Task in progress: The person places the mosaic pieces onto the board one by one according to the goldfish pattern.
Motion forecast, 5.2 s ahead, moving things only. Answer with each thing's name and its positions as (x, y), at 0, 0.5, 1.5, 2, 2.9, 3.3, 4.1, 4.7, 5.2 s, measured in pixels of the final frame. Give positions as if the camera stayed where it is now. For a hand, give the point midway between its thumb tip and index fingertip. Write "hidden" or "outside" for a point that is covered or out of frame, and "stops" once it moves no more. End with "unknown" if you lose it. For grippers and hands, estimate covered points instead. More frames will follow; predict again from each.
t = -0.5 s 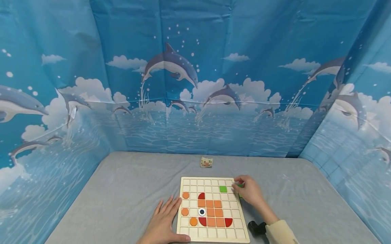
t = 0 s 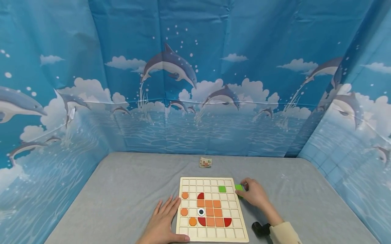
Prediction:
green square mosaic tile: hidden hidden (241, 194) (243, 193) (235, 191) (227, 192) (224, 196) stops
right hand: (245, 188) (247, 191) (249, 196) (250, 196) (243, 190) (234, 191) (230, 194) stops

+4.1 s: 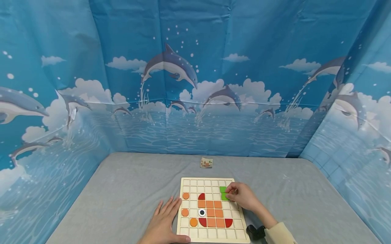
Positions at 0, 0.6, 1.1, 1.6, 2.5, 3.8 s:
green square mosaic tile: (240, 188) (240, 188) (240, 188) (240, 188) (242, 189) (233, 197)
right hand: (231, 195) (231, 196) (232, 195) (242, 186) (247, 190) (239, 195)

